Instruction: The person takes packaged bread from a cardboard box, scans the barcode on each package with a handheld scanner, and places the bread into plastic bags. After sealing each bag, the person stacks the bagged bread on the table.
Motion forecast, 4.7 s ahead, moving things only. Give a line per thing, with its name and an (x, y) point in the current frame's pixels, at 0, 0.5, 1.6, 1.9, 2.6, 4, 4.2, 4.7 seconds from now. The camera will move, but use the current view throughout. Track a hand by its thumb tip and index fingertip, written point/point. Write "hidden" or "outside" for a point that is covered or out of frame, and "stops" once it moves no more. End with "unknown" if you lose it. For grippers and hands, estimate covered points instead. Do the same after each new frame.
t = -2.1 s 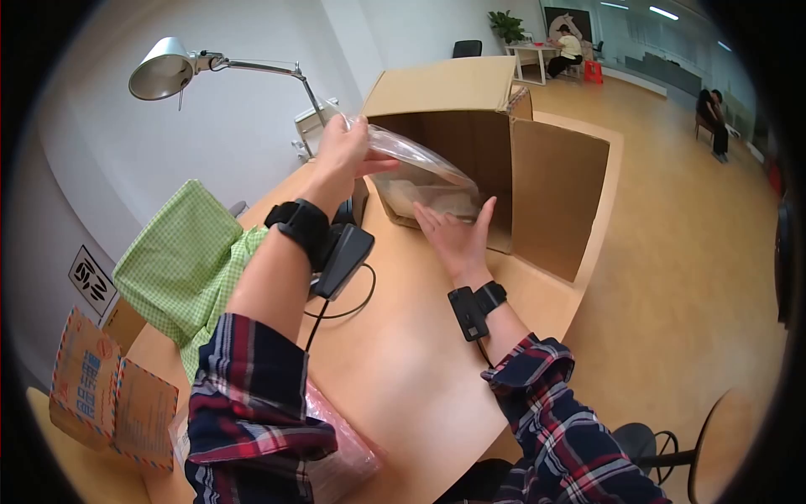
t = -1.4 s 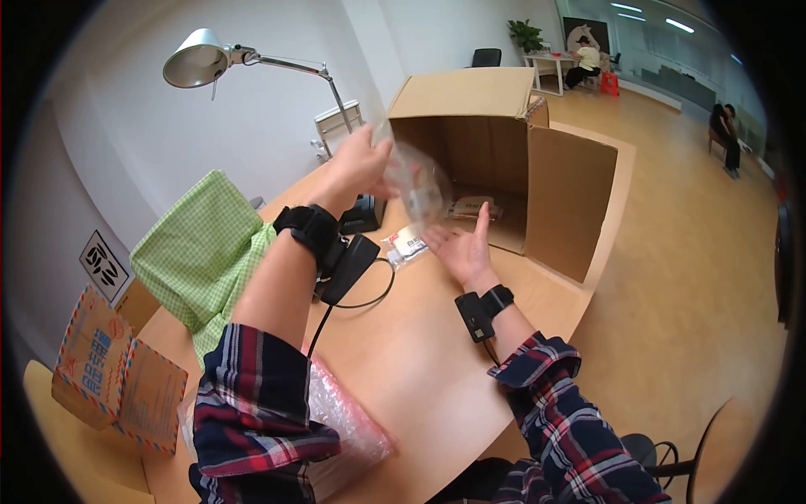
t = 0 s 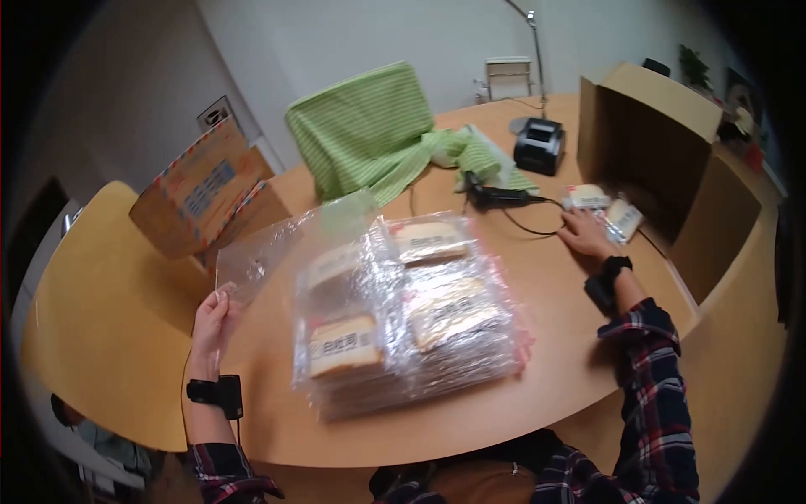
clear plastic zip bag: (302, 258) (268, 351) hidden hidden hidden hidden hidden hidden
clear plastic zip bag: (405, 292) (405, 292) (420, 284) (446, 275) (616, 142) (264, 354) (264, 363) hidden
clear plastic zip bag: hidden hidden hidden hidden (432, 308) (432, 308) (432, 308) (421, 293)
left hand: (223, 291)/(231, 286) (220, 368)/(211, 355) (308, 289)/(300, 283) (365, 284)/(360, 266) (609, 70)/(605, 76) (217, 363)/(214, 359) (220, 378)/(216, 374) (307, 295)/(310, 303)
right hand: (558, 234)/(562, 218) (504, 234)/(503, 253) (501, 215)/(502, 219) (539, 212)/(529, 222) (670, 209)/(626, 188) (524, 226)/(512, 236) (494, 245)/(491, 247) (512, 229)/(512, 239)

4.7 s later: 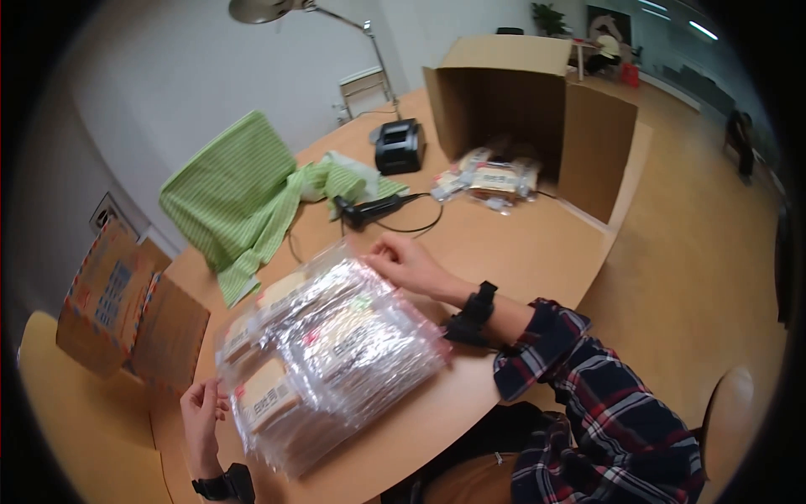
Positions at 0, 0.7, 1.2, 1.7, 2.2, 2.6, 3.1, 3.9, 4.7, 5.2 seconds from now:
clear plastic zip bag: (321, 338) (328, 328) (337, 236) (451, 131) (324, 219) (210, 378) (227, 435) hidden hidden hidden
clear plastic zip bag: hidden hidden (331, 353) (331, 353) (331, 353) (331, 353) (331, 353) (323, 341) (464, 103) (373, 156)
left hand: (212, 381)/(220, 386) (225, 353)/(226, 359) (268, 162)/(277, 162) (419, 71)/(405, 73) (252, 247)/(255, 244) (177, 425)/(175, 422) (186, 468)/(177, 461) (222, 357)/(227, 366) (428, 53)/(435, 67) (300, 119)/(311, 133)
right hand: (366, 257)/(372, 265) (379, 248)/(369, 271) (426, 196)/(411, 208) (537, 148)/(485, 141) (448, 194)/(438, 191) (371, 263)/(367, 270) (362, 289)/(358, 269) (370, 254)/(364, 258) (536, 163)/(483, 158) (459, 188)/(454, 183)

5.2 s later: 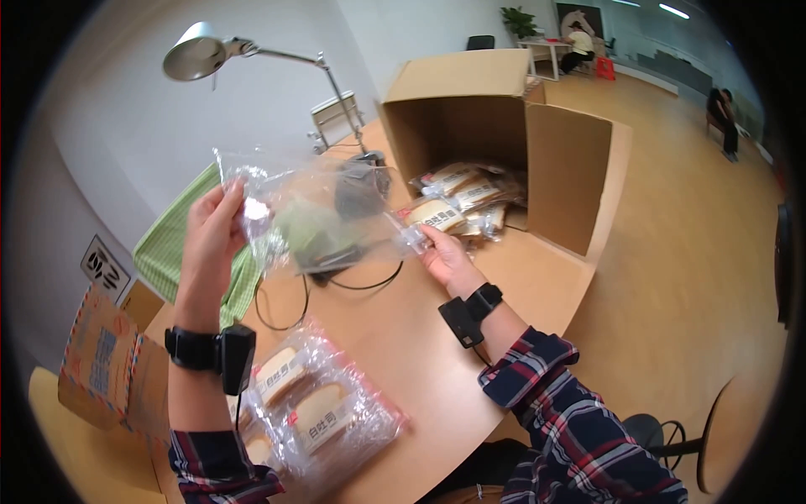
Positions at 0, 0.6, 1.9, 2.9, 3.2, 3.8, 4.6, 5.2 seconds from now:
clear plastic zip bag: (315, 212) (200, 400) (204, 482) hidden hidden hidden hidden hidden
clear plastic zip bag: (315, 409) (315, 409) (310, 397) (389, 167) (400, 182) (300, 264) (221, 484) (219, 481)
wrapped toast slice: (432, 218) (451, 228) (440, 275) stops
left hand: (236, 183)/(250, 195) (156, 438)/(165, 440) (198, 448)/(205, 449) (289, 137)/(294, 148) (357, 141)/(362, 145) (203, 286)/(210, 271) outside outside/(195, 489)
right hand: (422, 223)/(418, 218) (418, 232)/(410, 229) (325, 343)/(328, 339) (522, 159)/(458, 144) (466, 172)/(428, 177) (427, 223)/(402, 223) (371, 267)/(362, 275) (349, 301)/(349, 303)

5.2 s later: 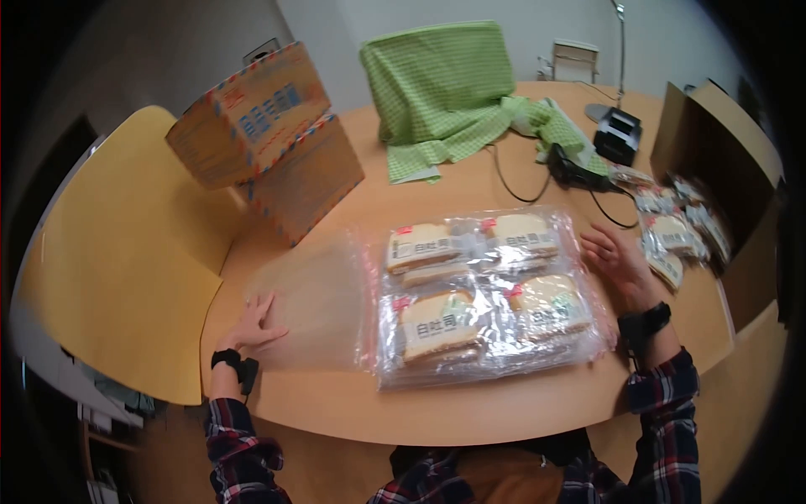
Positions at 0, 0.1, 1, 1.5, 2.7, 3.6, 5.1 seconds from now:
clear plastic zip bag: (485, 292) (485, 292) (509, 288) (621, 204) (523, 154) (308, 304) hidden
clear plastic zip bag: hidden hidden hidden (491, 302) (491, 302) (491, 302) (701, 155)
left hand: (284, 334)/(270, 295) (287, 332)/(281, 292) (406, 267)/(409, 273) (576, 132)/(576, 145) (438, 165)/(437, 175) (251, 327)/(244, 313) (692, 96)/(679, 104)
right hand: (606, 226)/(592, 226) (601, 228)/(588, 229) (593, 242)/(592, 256) (687, 201)/(674, 185) (693, 230)/(680, 209) (608, 223)/(589, 231) (742, 236)/(714, 195)

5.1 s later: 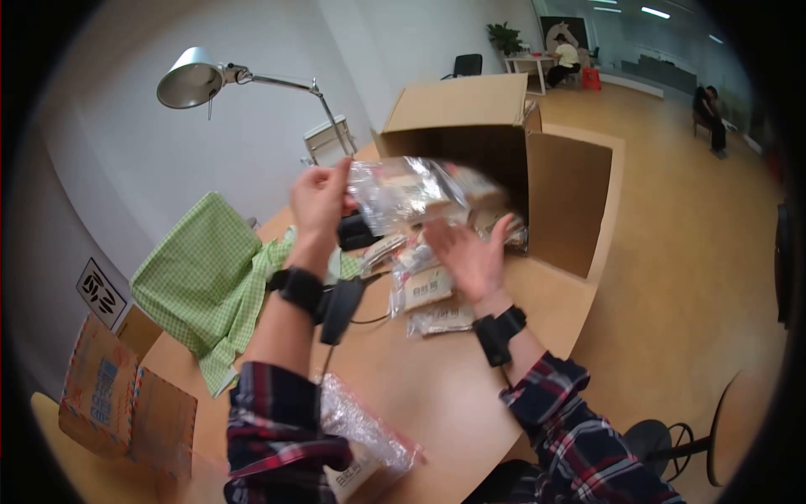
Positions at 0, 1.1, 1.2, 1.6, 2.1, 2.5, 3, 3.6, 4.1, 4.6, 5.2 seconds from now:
clear plastic zip bag: (405, 195) (261, 379) (254, 406) (214, 485) outside outside outside outside outside hidden hidden
clear plastic zip bag: (359, 441) (359, 441) (359, 441) (359, 441) (359, 441) (359, 441) (359, 441) (329, 451) (336, 438) (403, 220) (413, 207)
wrapped toast slice: hidden (383, 353) (372, 356) (379, 349) (403, 186) hidden hidden hidden hidden hidden hidden
left hand: (347, 158)/(343, 178) (177, 381)/(187, 384) (169, 400)/(175, 396) outside/(164, 503) outside outside outside outside (270, 476)/(271, 481) (286, 208)/(297, 221) (334, 157)/(338, 173)
right hand: (511, 215)/(450, 212) (383, 331)/(381, 298) (392, 392)/(369, 350) (391, 363)/(388, 355) (437, 184)/(419, 171) (370, 377)/(364, 354) (349, 424)/(350, 397) (348, 416)/(359, 408) (364, 397)/(361, 396) (507, 202)/(453, 186) (483, 212)/(474, 208)

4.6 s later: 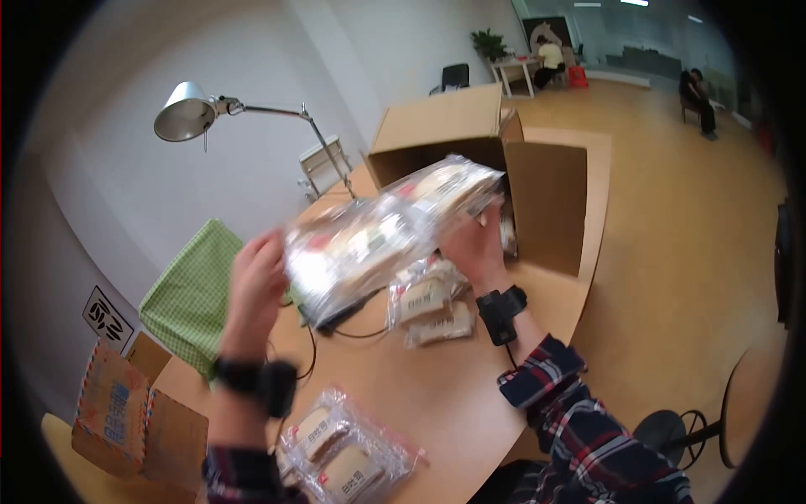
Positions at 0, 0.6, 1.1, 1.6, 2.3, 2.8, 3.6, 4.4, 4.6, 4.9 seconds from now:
clear plastic zip bag: (390, 233) (401, 220) (363, 226) (298, 321) outside outside hidden hidden hidden hidden
clear plastic zip bag: (343, 454) (343, 454) (343, 454) (343, 454) (343, 454) (289, 496) (325, 452) (387, 209) (366, 211) (336, 242)
left hand: (281, 229)/(292, 241) (322, 181)/(327, 195) (277, 182)/(284, 177) (181, 292)/(192, 278) outside outside (253, 467)/(254, 471) (345, 172)/(345, 185) (313, 155)/(319, 171) (252, 186)/(263, 187)
right hand: (484, 208)/(434, 198) (467, 220)/(459, 216) (460, 221)/(459, 208) (430, 269)/(448, 216) (355, 384)/(356, 363) (350, 420)/(361, 411) (357, 392)/(353, 386) (449, 224)/(435, 221) (447, 233)/(439, 231) (444, 238)/(433, 237)

